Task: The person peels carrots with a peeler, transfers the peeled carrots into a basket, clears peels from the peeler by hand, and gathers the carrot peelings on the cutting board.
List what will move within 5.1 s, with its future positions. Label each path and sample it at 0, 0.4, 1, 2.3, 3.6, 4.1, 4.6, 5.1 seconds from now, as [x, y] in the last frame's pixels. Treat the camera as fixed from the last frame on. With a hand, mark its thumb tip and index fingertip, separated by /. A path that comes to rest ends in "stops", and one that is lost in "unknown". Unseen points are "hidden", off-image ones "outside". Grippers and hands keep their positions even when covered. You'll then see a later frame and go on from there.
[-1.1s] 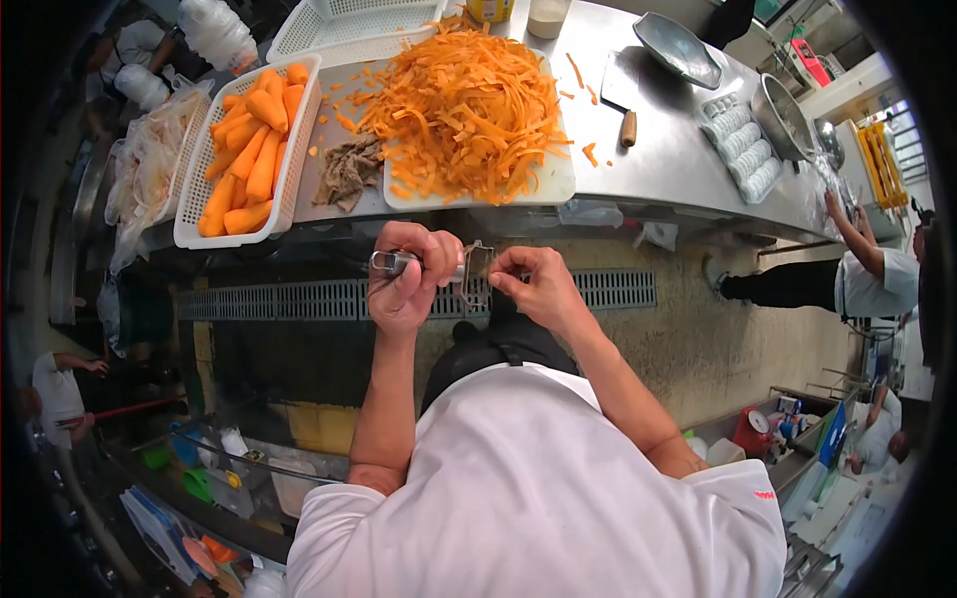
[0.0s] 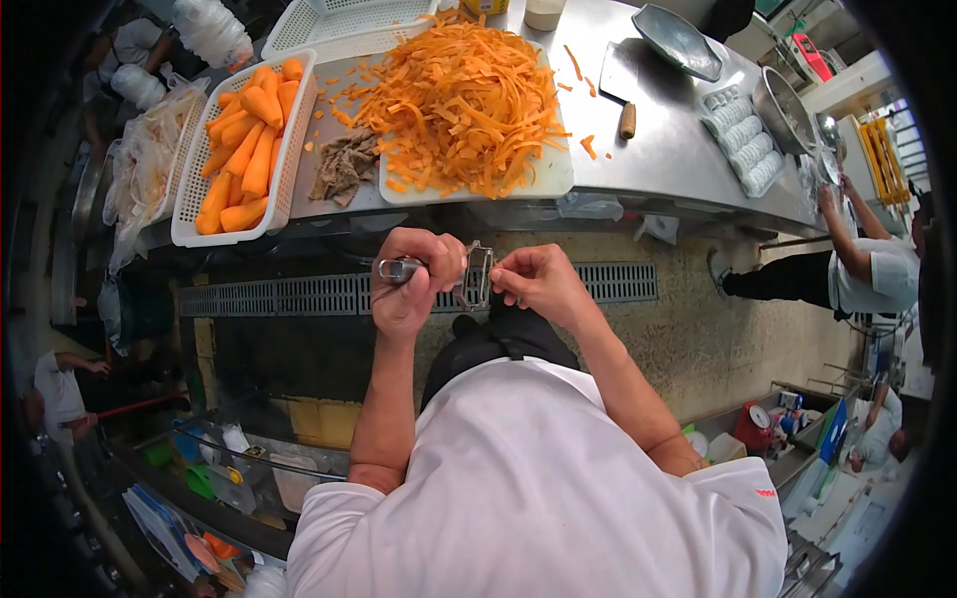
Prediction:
metal vegetable peeler: [446, 274] [461, 282] [416, 275] hidden hidden hidden hidden hidden
left hand: [418, 279]/[439, 253] [475, 291]/[483, 269] [403, 256]/[402, 258] [503, 186]/[505, 182] [385, 191]/[383, 196] [322, 152]/[308, 132] [358, 74]/[349, 77] [367, 84]/[367, 78]
right hand: [495, 271]/[497, 283] [494, 275]/[501, 273] [539, 265]/[542, 251] [592, 321]/[597, 311] [566, 103]/[563, 93] [515, 63]/[513, 52] [450, 4]/[467, 4] [448, 25]/[461, 19]

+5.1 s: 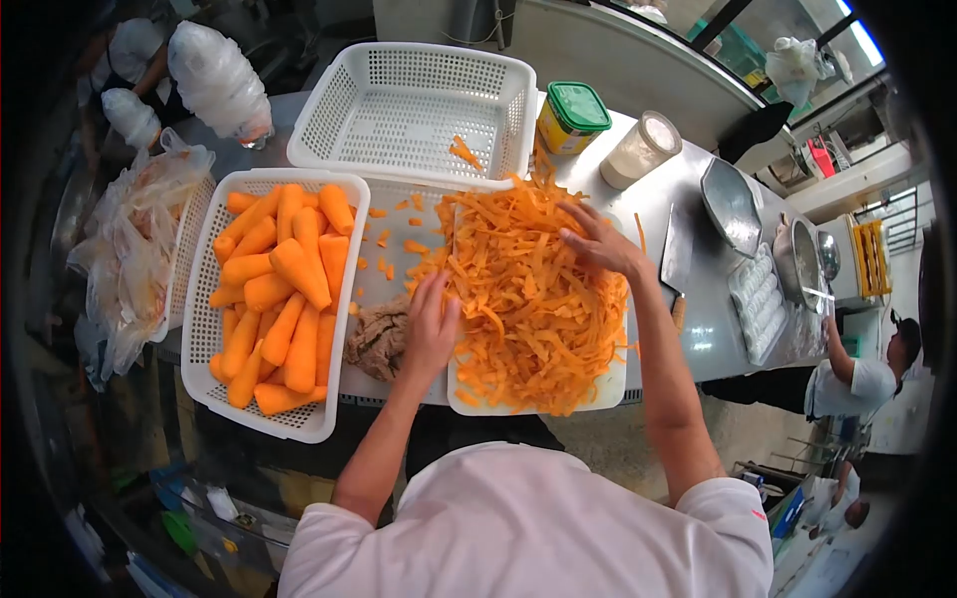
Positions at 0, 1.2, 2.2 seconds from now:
white cutting board: [535, 311] [534, 337] [536, 334]
left hand: [455, 297]/[448, 273] [494, 426]/[490, 410] [478, 425]/[477, 411]
right hand: [562, 233]/[565, 206] [575, 213]/[581, 232] [585, 223]/[574, 243]

